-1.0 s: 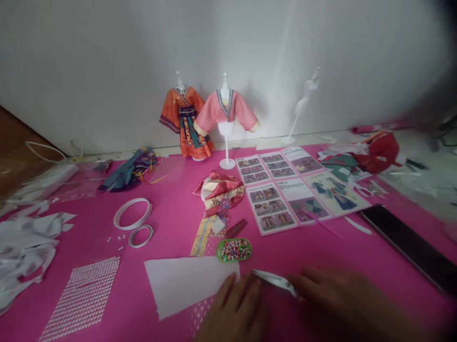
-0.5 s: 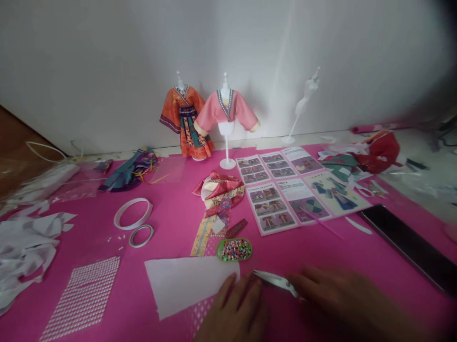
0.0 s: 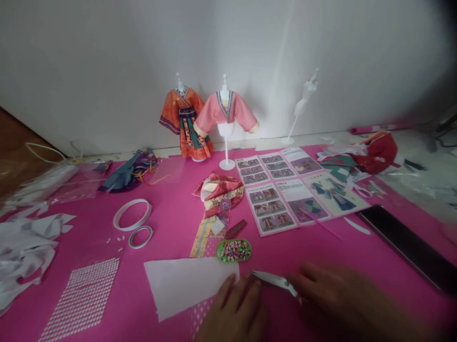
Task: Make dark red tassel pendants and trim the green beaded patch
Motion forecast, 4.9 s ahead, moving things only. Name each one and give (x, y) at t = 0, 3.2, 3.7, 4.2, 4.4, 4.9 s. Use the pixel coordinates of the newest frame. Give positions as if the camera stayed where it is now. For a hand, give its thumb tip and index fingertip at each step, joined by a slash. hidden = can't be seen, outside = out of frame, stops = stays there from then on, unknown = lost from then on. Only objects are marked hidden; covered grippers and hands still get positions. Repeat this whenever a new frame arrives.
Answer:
red-handled scissors: (291, 287) hidden hidden (304, 264) (305, 268) (302, 266)
left hand: (262, 319)/(263, 306) (251, 299)/(246, 300) (256, 307)/(250, 303) (257, 304)/(247, 296) (257, 302)/(246, 282) (259, 304)/(248, 282)

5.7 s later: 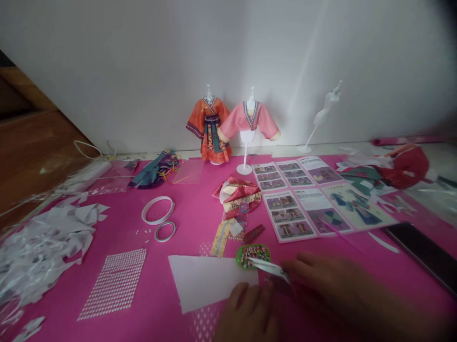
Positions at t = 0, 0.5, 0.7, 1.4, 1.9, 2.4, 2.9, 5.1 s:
red-handled scissors: (290, 272) (274, 270) (273, 270) (272, 270) (272, 270) (271, 270) (272, 270) (308, 248)
left hand: (274, 315)/(276, 306) (275, 316)/(274, 290) (276, 311)/(274, 291) (274, 307)/(275, 293) (275, 307)/(275, 296) (274, 306)/(274, 293) (274, 304)/(274, 289) unknown

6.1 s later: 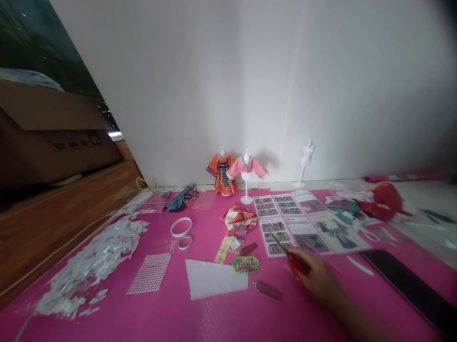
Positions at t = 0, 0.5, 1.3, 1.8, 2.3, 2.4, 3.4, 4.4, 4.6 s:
red-handled scissors: (290, 257) (291, 255) (293, 253) (289, 259) (268, 274) (267, 274) (262, 281) stops
right hand: (289, 263)/(285, 251) (292, 260)/(285, 248) (293, 260)/(286, 248) (292, 271)/(285, 257) (268, 280)/(267, 278) (266, 279)/(265, 279) (275, 283)/(264, 281) (273, 284)/(262, 282) (272, 285)/(262, 283)

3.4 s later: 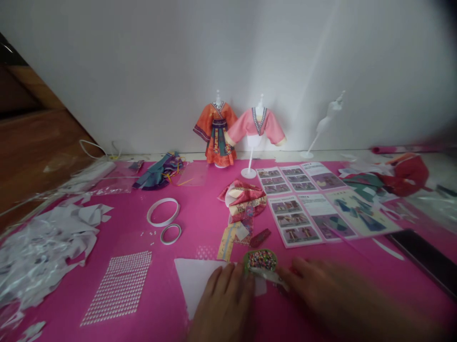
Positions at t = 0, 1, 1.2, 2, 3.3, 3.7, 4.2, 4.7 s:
red-handled scissors: (283, 282) (280, 281) (280, 281) (277, 278) hidden hidden (340, 309) (329, 308)
left hand: (251, 307)/(252, 275) (252, 308)/(252, 277) (250, 304)/(252, 277) (250, 307)/(251, 276) (247, 300)/(249, 274) (259, 293)/(255, 271) (270, 311)/(267, 287) (294, 340)/(297, 318)

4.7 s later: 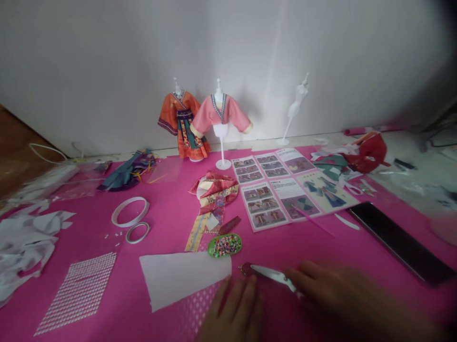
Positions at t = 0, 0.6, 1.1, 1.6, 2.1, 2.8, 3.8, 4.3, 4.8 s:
red-handled scissors: (289, 283) (284, 278) (282, 277) (281, 276) (281, 277) (281, 276) (281, 275) (278, 236) (278, 233)
left hand: (254, 317)/(261, 297) (252, 318)/(261, 295) (253, 318)/(261, 297) (252, 318)/(260, 296) (252, 316)/(261, 296) (253, 316)/(261, 296) (251, 316)/(260, 296) (252, 308)/(258, 296) (245, 293)/(246, 291)
right hand: (306, 288)/(290, 285) (315, 285)/(287, 284) (311, 280)/(286, 282) (311, 278)/(285, 280) (312, 280)/(285, 281) (313, 280)/(286, 280) (307, 277)/(284, 278) (272, 249)/(264, 234) (272, 242)/(268, 229)

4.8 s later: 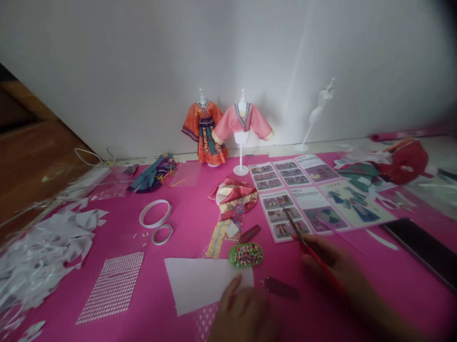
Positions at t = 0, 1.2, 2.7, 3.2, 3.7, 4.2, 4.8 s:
red-handled scissors: (304, 245) (308, 246) (311, 253) (310, 253) (308, 252) (307, 248) (306, 244)
green beaded oval patch: (246, 255) (263, 274) (256, 278) (239, 261) (249, 263) (256, 282) (257, 288)
left hand: (270, 307)/(270, 304) (246, 285)/(248, 257) (242, 292)/(237, 247) (226, 278)/(224, 244) (231, 275)/(231, 241) (235, 291)/(231, 251) (235, 297)/(226, 258)
right hand: (298, 255)/(292, 240) (303, 255)/(296, 239) (302, 262)/(296, 243) stops

